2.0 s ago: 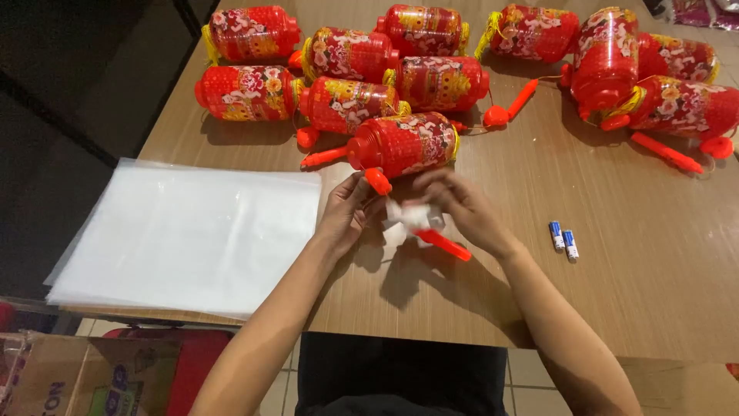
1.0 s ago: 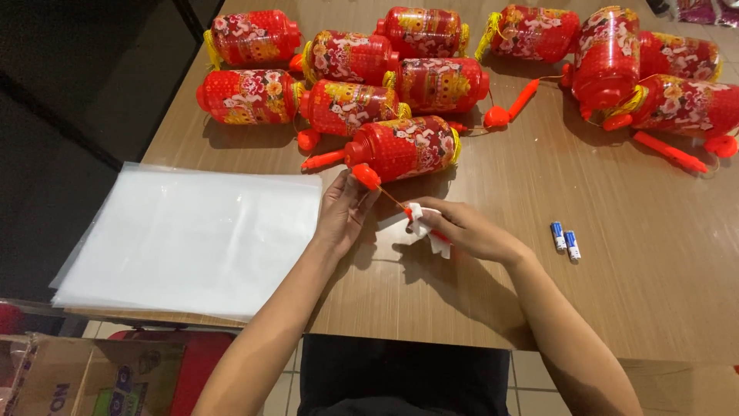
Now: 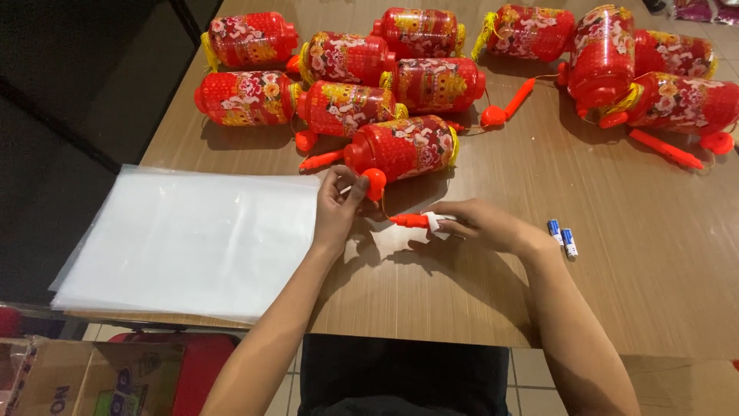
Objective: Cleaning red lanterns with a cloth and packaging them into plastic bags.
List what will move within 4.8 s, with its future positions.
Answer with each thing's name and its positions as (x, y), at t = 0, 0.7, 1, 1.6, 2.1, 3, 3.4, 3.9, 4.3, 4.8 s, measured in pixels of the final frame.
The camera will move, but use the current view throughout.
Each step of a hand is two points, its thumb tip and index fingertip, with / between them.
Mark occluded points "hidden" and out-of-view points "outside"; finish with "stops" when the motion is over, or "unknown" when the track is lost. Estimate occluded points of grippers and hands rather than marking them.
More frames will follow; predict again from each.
red lantern with yellow tassel: (402, 148) (406, 168) (398, 164) stops
red lantern handle tube: (418, 221) (422, 209) (429, 206) (427, 207) (422, 207) (434, 206) (424, 215) (425, 207) (427, 208) (431, 211)
white wiping cloth: (438, 224) (466, 204) (472, 183) (461, 211) (445, 212) (509, 213) stops
left hand: (370, 174)/(358, 182) (403, 215)/(408, 198) (410, 220)/(405, 199) (408, 219)/(404, 202) (401, 216)/(402, 195) (404, 214)/(405, 192) (407, 226)/(394, 215) (399, 219)/(387, 216) (406, 221)/(386, 224) (403, 215)/(387, 230)
right hand: (437, 226)/(418, 219) (457, 214)/(450, 196) (462, 192)/(458, 169) (459, 219)/(442, 196) (442, 221)/(429, 197) (436, 209)/(434, 182) (421, 222)/(415, 205) (429, 215)/(435, 212) (422, 216)/(420, 203) (427, 210)/(432, 201)

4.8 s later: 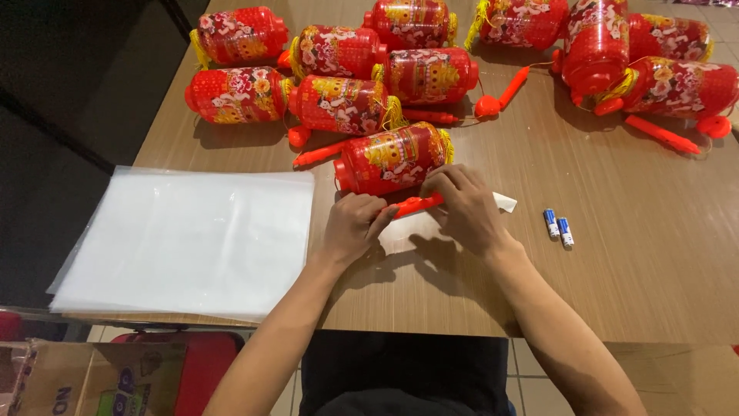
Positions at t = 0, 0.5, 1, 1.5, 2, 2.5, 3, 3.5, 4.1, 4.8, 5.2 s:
red lantern handle tube: (425, 202) (442, 186) (411, 206) (410, 207) (405, 197) (401, 192) (398, 200) (393, 196) (391, 195) (398, 202) (395, 204)
blue and white battery: (551, 223) (551, 223) (551, 223) (553, 217) (464, 168) (441, 177) hidden hidden hidden hidden hidden
blue and white battery: (565, 232) (565, 232) (565, 232) (565, 232) (565, 232) (565, 232) (565, 232) (578, 232) (437, 165) (426, 191) (406, 189)
small red handle cap: (395, 211) (390, 214) (395, 229) stops
left hand: (397, 207)/(382, 223) (402, 214)/(382, 224) (410, 220)/(408, 200) (410, 216)/(408, 200) (404, 209)/(404, 189) (396, 206)/(396, 184) (402, 214)/(403, 191) (394, 206)/(390, 187) (390, 208)/(391, 190) (397, 211)/(399, 192) (398, 216)/(396, 194)
right hand: (422, 202)/(426, 192) (427, 196)/(429, 178) (414, 221)/(421, 178) (538, 221)/(550, 207) (451, 173)/(447, 149) (436, 186)/(441, 165) (401, 205)/(406, 178) (553, 233)/(584, 216) (444, 169)/(441, 151) (420, 196)/(419, 179) (405, 205)/(414, 169)

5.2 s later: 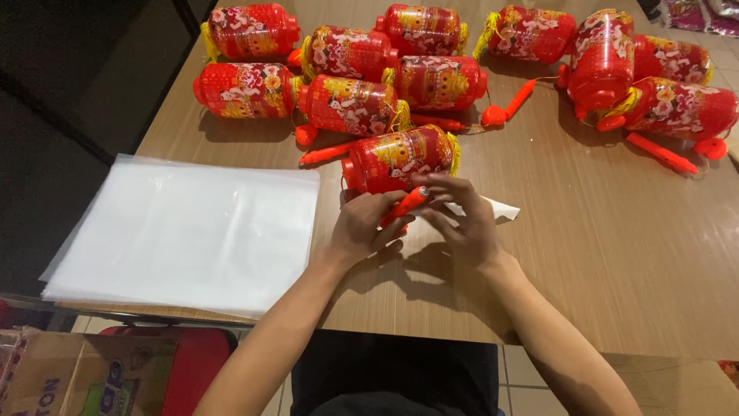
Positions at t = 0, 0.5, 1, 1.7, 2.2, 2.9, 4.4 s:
red lantern handle tube: (405, 206) (461, 176) (451, 179) (436, 198) (431, 203) (427, 205) (430, 211)
blue and white battery: (424, 191) (488, 154) (450, 166) hidden hidden hidden hidden
small red handle cap: (402, 230) (401, 223) (402, 201) (403, 192) (401, 200) stops
left hand: (406, 218)/(406, 197) (414, 229)/(402, 203) (406, 204)/(405, 192) (398, 194)/(403, 182) (403, 203)/(407, 189) (409, 213)/(412, 193) (409, 211)/(412, 196)
right hand: (417, 208)/(427, 172) (467, 175)/(475, 159) (452, 185)/(452, 169) (426, 199)/(426, 181) (425, 207)/(420, 191) (422, 210)/(419, 197) (419, 219)/(422, 199)

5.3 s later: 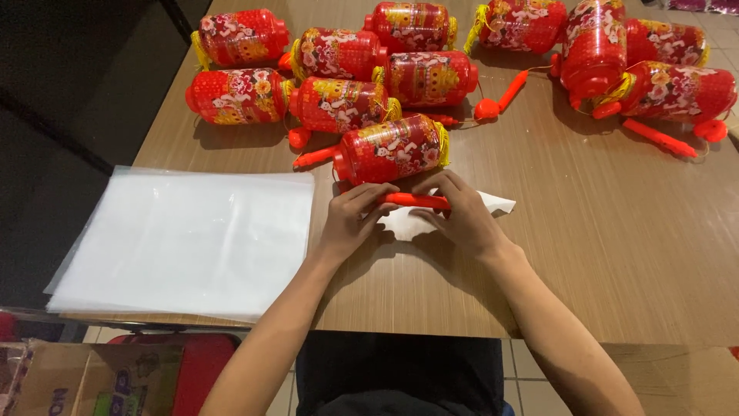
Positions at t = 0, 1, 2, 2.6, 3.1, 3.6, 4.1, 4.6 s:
left hand: (397, 204)/(400, 187) (399, 207)/(400, 189) (401, 213)/(403, 196) (403, 217)/(407, 200) (400, 214)/(404, 195) (400, 214)/(407, 202) (401, 210)/(411, 200) (413, 216)/(419, 190)
right hand: (412, 210)/(416, 191) (419, 207)/(423, 196) (419, 206)/(426, 215) (419, 209)/(414, 214) (417, 212)/(412, 199) (414, 217)/(413, 216) (414, 219)/(419, 221) (415, 213)/(413, 213)

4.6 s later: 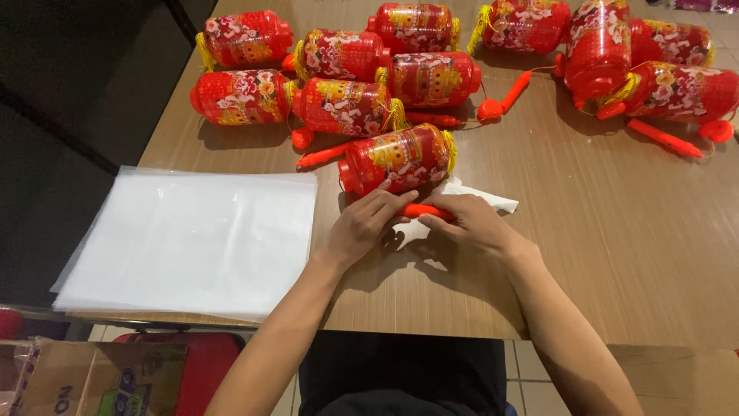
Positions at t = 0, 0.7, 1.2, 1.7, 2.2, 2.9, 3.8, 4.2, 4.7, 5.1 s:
left hand: (414, 217)/(421, 191) (406, 224)/(415, 212) (411, 225)/(417, 198) (406, 222)/(410, 205) stops
right hand: (417, 214)/(414, 214) (419, 221)/(439, 244) (427, 225)/(422, 211) (424, 222)/(419, 211) (421, 223)/(417, 219) (418, 224)/(412, 218) (428, 225)/(423, 221) (422, 222)/(416, 217) (419, 218)/(415, 215) (413, 214)/(413, 212)

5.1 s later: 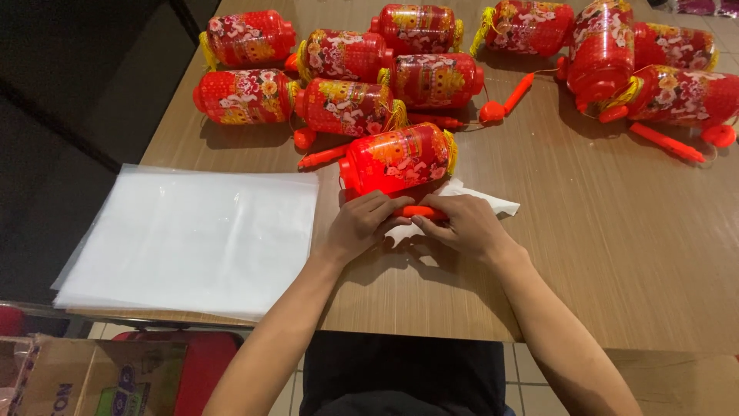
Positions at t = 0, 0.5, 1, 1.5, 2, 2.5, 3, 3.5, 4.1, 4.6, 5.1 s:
left hand: (409, 222)/(409, 202) (411, 222)/(409, 202) (410, 222)/(410, 202) (408, 220)/(409, 203) (408, 220)/(410, 201) (411, 225)/(397, 211) (406, 222)/(393, 211) (417, 229)/(401, 215) (408, 231)/(391, 219) (411, 231)/(395, 211) (414, 226)/(400, 208)
right hand: (414, 215)/(414, 213) (418, 216)/(417, 213) (417, 216)/(416, 214) (417, 215)/(417, 213) (417, 214)/(415, 219) (422, 203)/(431, 226) (421, 205)/(431, 220) (428, 203)/(444, 230) (412, 216)/(427, 218) (417, 209)/(426, 218) (420, 202)/(424, 213)

